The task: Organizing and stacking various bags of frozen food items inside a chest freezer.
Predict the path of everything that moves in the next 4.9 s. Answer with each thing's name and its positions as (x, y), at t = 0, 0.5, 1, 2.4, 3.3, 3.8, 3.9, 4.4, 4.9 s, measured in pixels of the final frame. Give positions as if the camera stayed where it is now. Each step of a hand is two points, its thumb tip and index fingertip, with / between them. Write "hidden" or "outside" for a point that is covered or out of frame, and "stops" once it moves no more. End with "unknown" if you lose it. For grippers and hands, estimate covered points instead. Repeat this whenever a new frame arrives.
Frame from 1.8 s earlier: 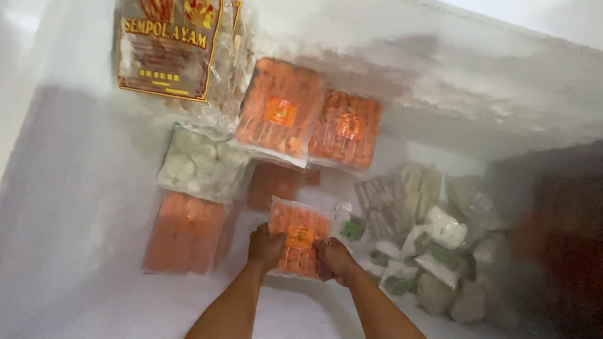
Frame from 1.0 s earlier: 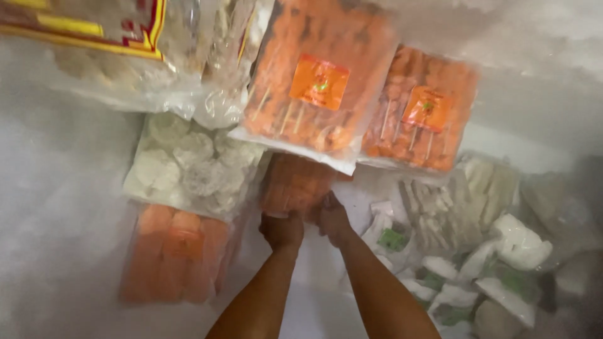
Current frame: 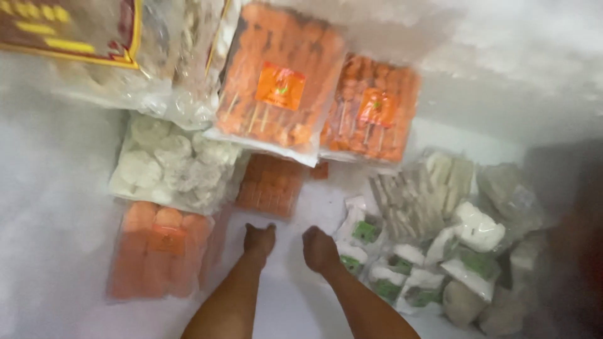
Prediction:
left hand: (274, 225)/(246, 226) (294, 293)/(284, 269) outside unknown
right hand: (306, 230)/(310, 233) (321, 279)/(327, 301) outside/(304, 334) unknown

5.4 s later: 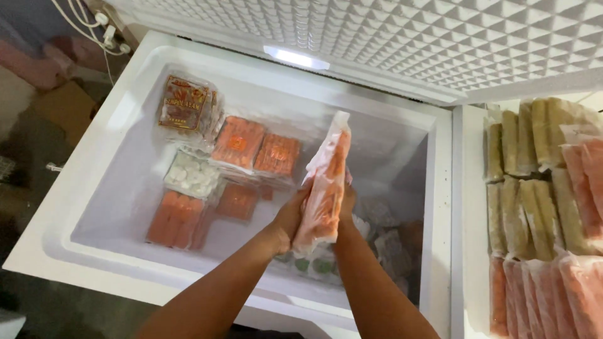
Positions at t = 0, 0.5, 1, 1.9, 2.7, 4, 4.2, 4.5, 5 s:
bag of orange skewers: (325, 186) (258, 180) (208, 165) (233, 184) (245, 207) (245, 203) (236, 191) stops
small pink cloth: hidden (284, 183) (240, 188) (254, 200) (262, 223) hidden hidden hidden (267, 210)
left hand: (307, 181)/(329, 187) (245, 175)/(269, 178) (191, 152)/(183, 149) (217, 183)/(216, 175) (239, 203)/(231, 191) (241, 224)/(240, 232) (239, 227)/(230, 228) (242, 224)/(237, 213) (261, 214)/(263, 206)
right hand: (332, 180)/(307, 169) (291, 175)/(296, 161) (220, 186)/(222, 180) (240, 199)/(244, 203) (253, 223)/(255, 225) (262, 211)/(271, 208) (255, 220)/(255, 218) (252, 226)/(256, 221) (267, 214)/(268, 209)

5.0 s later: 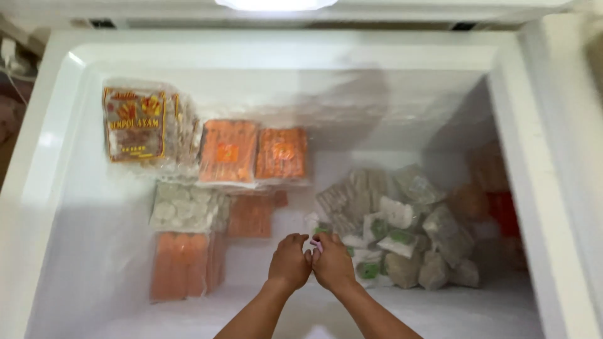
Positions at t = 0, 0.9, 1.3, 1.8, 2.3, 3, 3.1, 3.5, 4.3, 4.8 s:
bag of orange skewers: hidden hidden hidden hidden hidden outside outside outside (264, 303) (289, 322)
small pink cloth: (314, 243) outside outside outside outside (490, 184) (464, 177) hidden hidden hidden
left hand: (308, 253)/(305, 237) outside outside outside outside outside/(406, 297) outside/(359, 288) (220, 279)/(272, 244) (202, 252)/(196, 227) (206, 214)/(204, 185)
right hand: (317, 249)/(314, 241) outside outside outside unknown

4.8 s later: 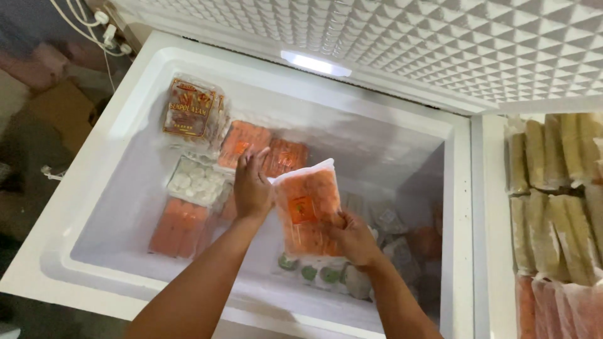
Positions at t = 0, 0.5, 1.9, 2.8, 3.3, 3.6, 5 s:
bag of orange skewers: (309, 211) (303, 220) (313, 219) (308, 191) (271, 203) (269, 208) (262, 194)
left hand: (268, 163)/(272, 148) (272, 172)/(277, 169) (342, 207)/(345, 181) (292, 213)/(300, 207) (266, 230)/(258, 233) (262, 235)/(256, 234) (260, 232)/(261, 230)
right hand: (322, 224)/(317, 215) (288, 212)/(293, 175) (342, 208)/(323, 205) (321, 195)/(340, 194) (294, 219)/(293, 232) (287, 235)/(286, 235) (273, 218)/(282, 212)

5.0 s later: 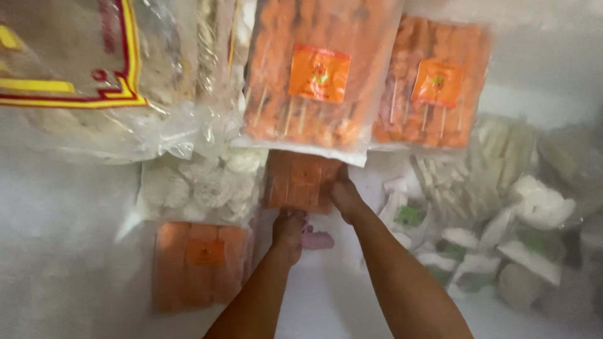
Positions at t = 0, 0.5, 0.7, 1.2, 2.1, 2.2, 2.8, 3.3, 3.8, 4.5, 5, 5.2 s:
bag of orange skewers: (301, 181) (305, 187) (260, 164) stops
small pink cloth: (318, 239) (316, 254) (316, 274) (332, 313) outside outside hidden hidden hidden hidden hidden hidden
left hand: (304, 210)/(304, 204) (304, 225)/(305, 231) (303, 234)/(306, 242) (335, 298)/(355, 310) outside outside unknown
right hand: (326, 179)/(343, 160) (356, 181)/(340, 191) (329, 209)/(364, 202) (328, 296)/(318, 300) outside outside unknown

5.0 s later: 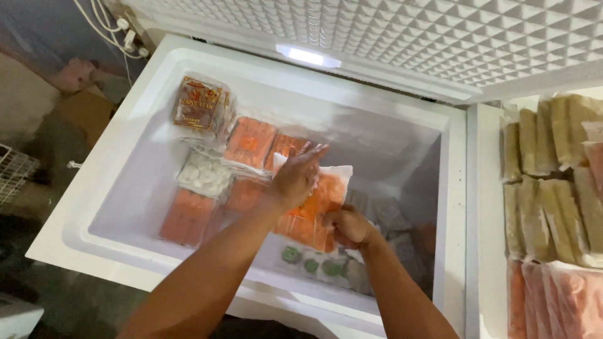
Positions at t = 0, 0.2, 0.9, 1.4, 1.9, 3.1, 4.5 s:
bag of orange skewers: (312, 204) (313, 219) (310, 160) (307, 177) (306, 176) (331, 167) (266, 205)
small pink cloth: (312, 169) hidden hidden hidden hidden (328, 147) hidden
left hand: (320, 165)/(327, 145) (295, 150)/(300, 140) (287, 146)/(274, 149) (283, 146)/(284, 152) (277, 143)/(295, 151) (318, 167)/(330, 162) (250, 198)/(251, 201)
right hand: (326, 221)/(318, 216) (332, 226)/(327, 224) (299, 186)/(300, 170) (315, 164)/(330, 133) (320, 161)/(328, 138) (325, 176)/(324, 150) (282, 197)/(289, 208)

